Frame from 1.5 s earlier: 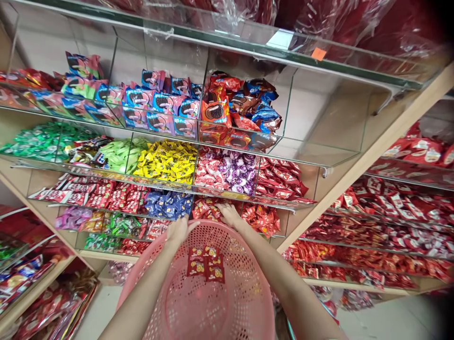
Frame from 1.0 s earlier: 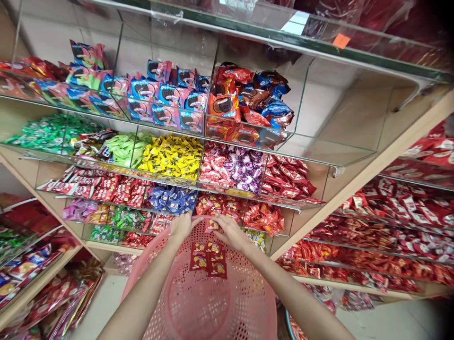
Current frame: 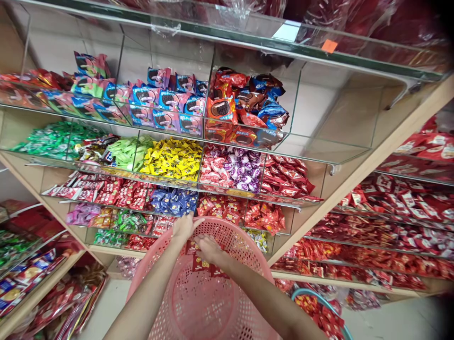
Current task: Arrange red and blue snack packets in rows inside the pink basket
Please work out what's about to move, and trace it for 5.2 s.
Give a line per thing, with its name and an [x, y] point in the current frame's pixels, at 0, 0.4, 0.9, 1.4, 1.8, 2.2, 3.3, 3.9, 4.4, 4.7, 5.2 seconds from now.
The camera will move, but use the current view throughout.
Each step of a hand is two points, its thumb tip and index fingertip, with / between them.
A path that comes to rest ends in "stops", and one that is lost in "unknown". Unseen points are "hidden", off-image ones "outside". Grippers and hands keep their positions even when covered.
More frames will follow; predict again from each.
pink plastic basket: [203, 285] [203, 285] [203, 285] [202, 284] [201, 281] [202, 282] [203, 285] [202, 285] [204, 280] [201, 272] [202, 276]
right hand: [197, 253]/[194, 244] [200, 253]/[196, 245] [217, 260]/[211, 253] [217, 239]/[217, 236] [229, 218]/[228, 208] [231, 216]/[230, 209] [202, 244]/[202, 239] [208, 242]/[206, 241] [212, 206]/[213, 201] [207, 207]/[210, 201] [208, 209]/[211, 207]

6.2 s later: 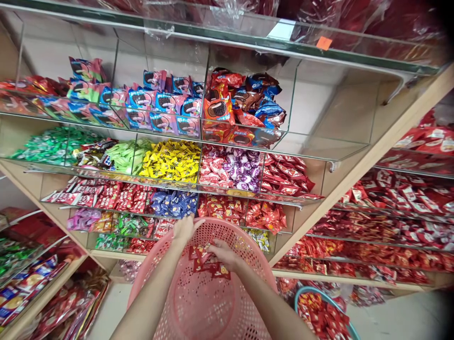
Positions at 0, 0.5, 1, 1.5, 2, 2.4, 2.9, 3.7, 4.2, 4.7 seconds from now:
pink plastic basket: [203, 286] [203, 287] [204, 287] [204, 288] [206, 290] [206, 286] [205, 288] [204, 276] [204, 278] [204, 285]
red snack packet: [199, 265] [199, 265] [199, 265] [199, 265] [192, 269] [182, 271] stops
red snack packet: [207, 253] [216, 245] [215, 246] [216, 245] [217, 247] [217, 247] [217, 247] [217, 247] [217, 247] hidden
red snack packet: hidden hidden hidden hidden hidden hidden hidden hidden [216, 207] [212, 229]
right hand: [207, 248]/[209, 247] [216, 241]/[218, 239] [217, 246]/[219, 240] [214, 267]/[208, 256] [200, 276]/[196, 264] [187, 268]/[183, 266] [199, 250]/[199, 246] [213, 209]/[222, 204] [213, 210]/[221, 202] [208, 233]/[216, 228]

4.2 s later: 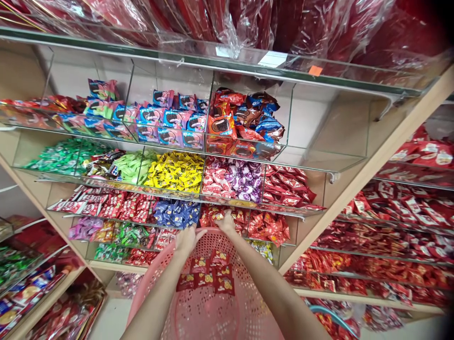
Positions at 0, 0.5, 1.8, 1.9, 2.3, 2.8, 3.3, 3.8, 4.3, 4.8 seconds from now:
pink plastic basket: [206, 293] [205, 300] [209, 294] [208, 294] [208, 295] [208, 298] [208, 298] [209, 299] [210, 301] [210, 303]
red snack packet: [219, 217] [214, 239] [205, 243] [205, 243] [207, 243] [206, 243] [203, 241] [206, 242] [217, 264] [218, 260]
left hand: [206, 230]/[196, 229] [206, 230]/[196, 229] [200, 245]/[190, 249] [199, 245]/[190, 249] [199, 244]/[196, 247] [199, 245]/[195, 249] [199, 246]/[196, 248] [200, 246]/[197, 248] [203, 237]/[199, 245] [203, 237]/[199, 245]
right hand: [216, 220]/[224, 212] [210, 244]/[218, 238] [205, 249]/[210, 246] [205, 248]/[210, 245] [209, 256]/[210, 258] [213, 255]/[215, 258] [205, 255]/[209, 235] [201, 253]/[203, 233] [222, 276]/[215, 257] [214, 288]/[213, 269]

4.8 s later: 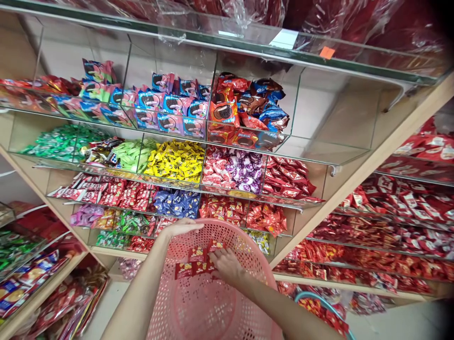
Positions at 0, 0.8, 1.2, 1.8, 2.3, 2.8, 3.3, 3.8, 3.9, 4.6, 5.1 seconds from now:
red snack packet: hidden hidden hidden hidden [204, 230] [203, 232] [203, 237] [200, 245] [200, 245] [203, 238] [203, 239]
right hand: [212, 273]/[211, 256] [197, 257]/[195, 242] [229, 212]/[229, 210] [234, 207]/[234, 205] [208, 225]/[207, 233] [207, 221]/[209, 232] [203, 239]/[203, 238] [208, 241]/[208, 247] [210, 241]/[210, 247] [212, 234]/[213, 242] [211, 235]/[212, 243]

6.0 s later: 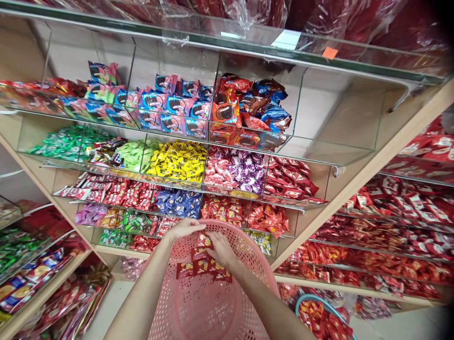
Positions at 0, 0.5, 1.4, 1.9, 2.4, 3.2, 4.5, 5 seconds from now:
red snack packet: [204, 241] [201, 247] [208, 230] [207, 230] [208, 229] [208, 231] [201, 249] [201, 249]
right hand: [207, 249]/[204, 234] [205, 255]/[201, 243] [214, 230]/[216, 227] [214, 239]/[215, 243] [214, 237]/[216, 238] [212, 238]/[210, 240] [225, 240]/[229, 248] [223, 247]/[226, 253]

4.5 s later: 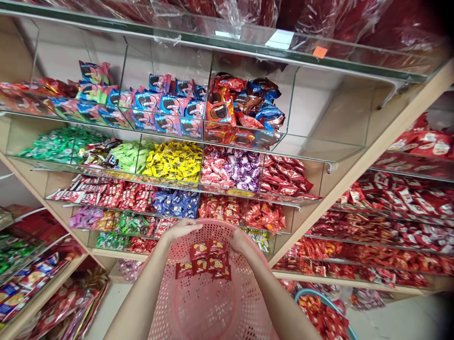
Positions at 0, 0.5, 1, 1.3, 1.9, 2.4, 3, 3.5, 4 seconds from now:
red snack packet: hidden hidden [210, 229] [207, 228] [208, 229] [208, 228] [203, 235] [203, 237] [219, 244]
right hand: [224, 238]/[227, 246] [221, 246]/[224, 251] [219, 232]/[220, 237] [213, 233]/[215, 240] [213, 237]/[216, 244] [210, 228]/[212, 228] [207, 242]/[200, 233] [198, 250]/[203, 226] [226, 253]/[220, 240]

